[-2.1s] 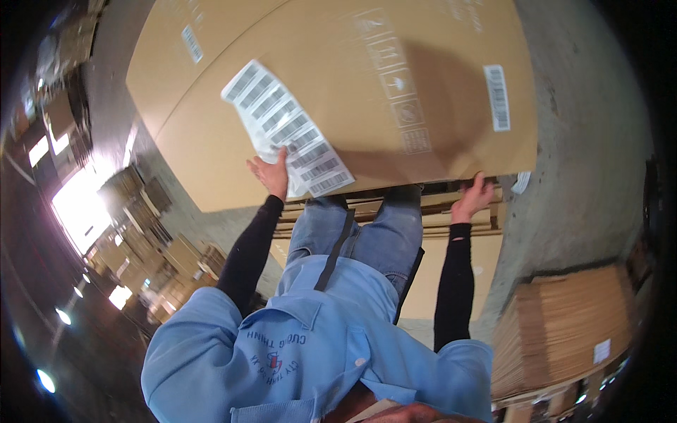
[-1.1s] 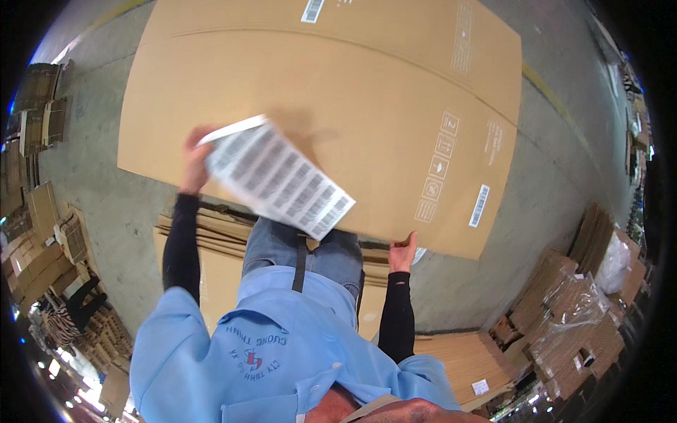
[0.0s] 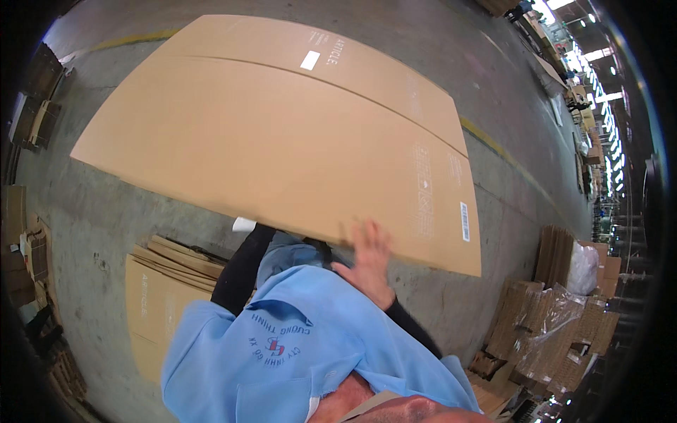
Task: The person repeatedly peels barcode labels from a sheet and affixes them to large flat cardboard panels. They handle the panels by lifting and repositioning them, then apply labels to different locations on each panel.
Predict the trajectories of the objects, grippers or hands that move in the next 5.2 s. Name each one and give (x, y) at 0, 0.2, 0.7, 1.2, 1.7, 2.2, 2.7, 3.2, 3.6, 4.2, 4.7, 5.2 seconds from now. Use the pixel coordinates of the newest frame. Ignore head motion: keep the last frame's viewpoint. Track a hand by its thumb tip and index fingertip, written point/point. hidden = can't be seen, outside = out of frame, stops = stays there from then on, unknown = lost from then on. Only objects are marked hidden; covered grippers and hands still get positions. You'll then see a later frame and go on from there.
large flattened cardboard box: (307, 137) (304, 129) (438, 30) (331, 82) (279, 150) (262, 213) (276, 190) stops
sheet of barcode labels: (243, 224) (247, 210) (291, 168) (264, 193) (218, 266) (207, 403) (223, 420) outside (333, 385) (238, 326) (208, 347) (253, 349)
white barcode label: hidden hidden hidden hidden hidden hidden outside hidden outside (224, 413) outside outside
left hand: (287, 198)/(286, 190) (286, 186)/(286, 177) (274, 175)/(287, 160) (247, 186)/(258, 178) (182, 278)/(180, 269) outside unknown
right hand: (342, 260)/(358, 226) (316, 213)/(306, 180) unknown

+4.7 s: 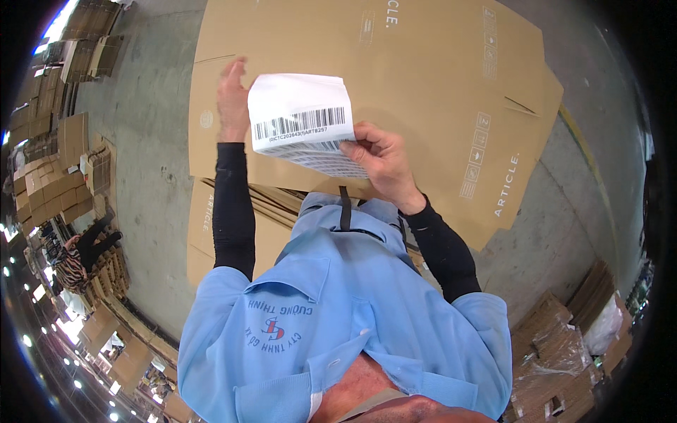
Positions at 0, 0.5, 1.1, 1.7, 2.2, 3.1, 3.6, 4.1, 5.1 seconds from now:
sheet of barcode labels: (305, 127) (341, 121) (358, 117) (379, 119) (385, 111) stops
white barcode label: (300, 125) (331, 108) (324, 115) (271, 51) (319, 60) (349, 84) (357, 45) (376, 16) (378, 15)
left hand: (252, 74)/(245, 68) (350, 133)/(323, 141) (345, 127)/(336, 132) (240, 58)/(237, 73) (357, 101)/(334, 115) (339, 101)/(327, 85) (348, 39)/(338, 38) (373, 2)/outside (377, 3)/(374, 1)
right hand: (342, 149)/(337, 140) (350, 142)/(345, 129) (350, 142)/(347, 128) (399, 136)/(400, 123) (421, 114)/(398, 128) (394, 121)/(389, 128) (372, 88)/(369, 95) (370, 34)/(366, 40) (372, 32)/(370, 36)

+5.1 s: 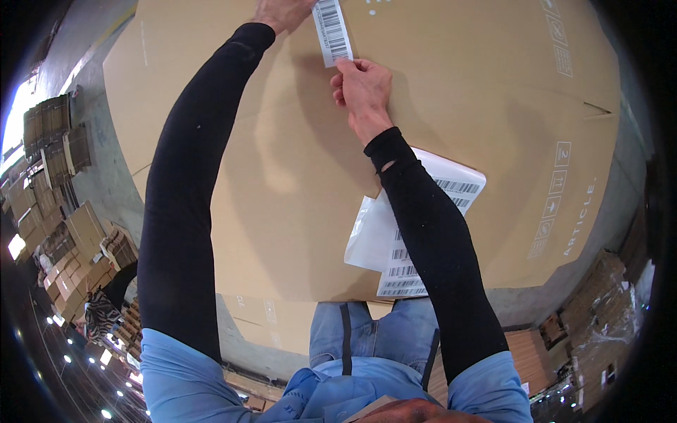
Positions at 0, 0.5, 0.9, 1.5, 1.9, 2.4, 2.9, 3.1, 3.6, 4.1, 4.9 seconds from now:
large flattened cardboard box: (354, 100) (354, 100) (354, 100) (354, 100) (354, 100) (354, 100) (354, 100) (354, 100) (382, 78) (347, 110) (339, 145)
sheet of barcode labels: (394, 227) (394, 227) (394, 227) (394, 227) (394, 227) (394, 227) (394, 227) (394, 227) (410, 213) (350, 275) hidden
white barcode label: (333, 29) (330, 27) (332, 27) (332, 29) (329, 24) (329, 24) (329, 24) (329, 24) (297, 19) (277, 99) (283, 212)
left hand: outside outside (341, 43)/(334, 21) (341, 76)/(325, 56) (337, 129)/(327, 98) (359, 7)/outside (346, 138)/(330, 116) (337, 215)/(323, 190) (389, 194)/(353, 172) (327, 271)/(322, 249) (382, 171)/(369, 159)
right hand: (339, 60)/(337, 68) (342, 56)/(339, 64) (343, 55)/(339, 63) (350, 73)/(342, 77) (462, 82)/(462, 73) (507, 101)/(516, 98) (497, 95)/(508, 92) (484, 167)/(503, 160) (491, 248)/(484, 243) (492, 254)/(487, 241) (496, 302)/(501, 283)

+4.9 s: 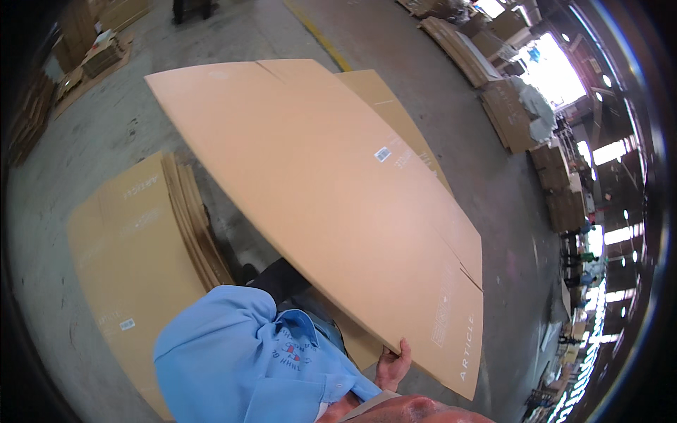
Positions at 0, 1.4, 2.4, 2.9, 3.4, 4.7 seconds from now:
large flattened cardboard box: (338, 201) (199, 396) outside outside (369, 397) (369, 397)
sheet of barcode labels: hidden hidden (297, 380) (320, 383) (358, 402) (481, 391)
white barcode label: (382, 154) outside outside outside outside hidden
left hand: (350, 229)/(346, 220) (258, 380)/(250, 368) (341, 347)/(343, 336) (377, 373)/(382, 362) (365, 393)/(351, 379) (466, 353)/(470, 342)
right hand: (404, 340)/(406, 330) (327, 397)/(312, 383) (146, 333)/(148, 323) (188, 348)/(185, 332) (392, 351)/(382, 315) (486, 411)/(478, 400)

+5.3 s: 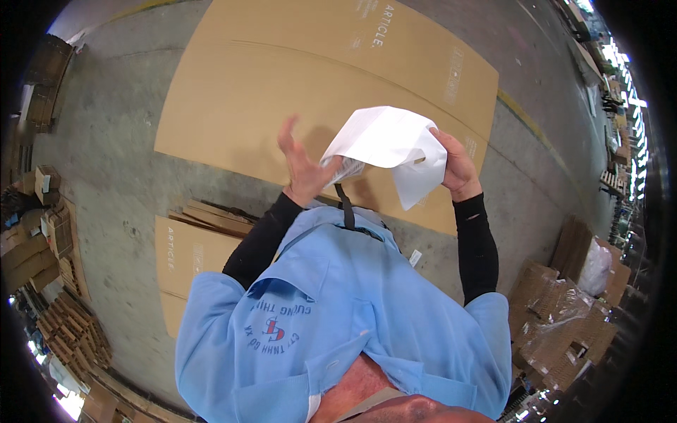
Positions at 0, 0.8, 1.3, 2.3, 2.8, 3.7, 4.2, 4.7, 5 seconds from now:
sheet of barcode labels: (386, 148) (277, 152) (337, 127) (340, 135) (346, 141) (341, 116) (344, 133) (332, 139) (326, 140)
white barcode label: hidden hidden hidden (338, 138) (334, 124) (322, 120) (318, 131) (318, 132) (307, 107)
left hand: (335, 153)/(317, 131) (320, 73)/(316, 74) (285, 110)/(294, 97) (365, 112)/(364, 94) (347, 129)/(342, 114) (346, 124)/(337, 113) (339, 133)/(337, 125) (331, 121)/(327, 120) (290, 88)/(275, 100)
right hand: (432, 130)/(413, 128) (314, 107)/(348, 75) (385, 116)/(370, 109) (368, 136)/(357, 130) (342, 141)/(329, 138) (353, 130)/(343, 122) (353, 148)/(339, 132) (350, 153)/(342, 129) (352, 153)/(347, 131)

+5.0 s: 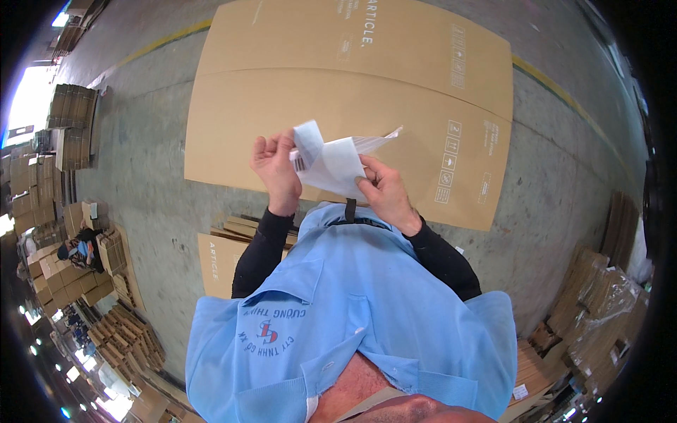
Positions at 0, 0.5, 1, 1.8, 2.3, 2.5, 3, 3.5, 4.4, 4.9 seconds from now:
sheet of barcode labels: (341, 164) (352, 146) (344, 137) stops
white barcode label: (306, 145) (225, 115) (346, 158) (345, 171) (332, 153) (336, 123) (337, 115) (329, 58) (336, 54) (339, 61)
left hand: (285, 131)/(275, 145) (211, 122)/(215, 144) (372, 194)/(365, 197) (342, 195)/(314, 139) (300, 173)/(277, 117) (276, 138)/(277, 128) (300, 114)/(287, 117) (318, 53)/(304, 46) (330, 40)/(322, 30) (333, 41)/(332, 31)
right hand: (359, 180)/(353, 158) (382, 161)/(385, 145) (376, 168)/(366, 171) (368, 138)/(343, 156) (341, 125)/(337, 127) (355, 107)/(354, 106) (365, 112)/(362, 110) (355, 92)/(374, 92) (344, 72)/(337, 80) (343, 76)/(337, 80)

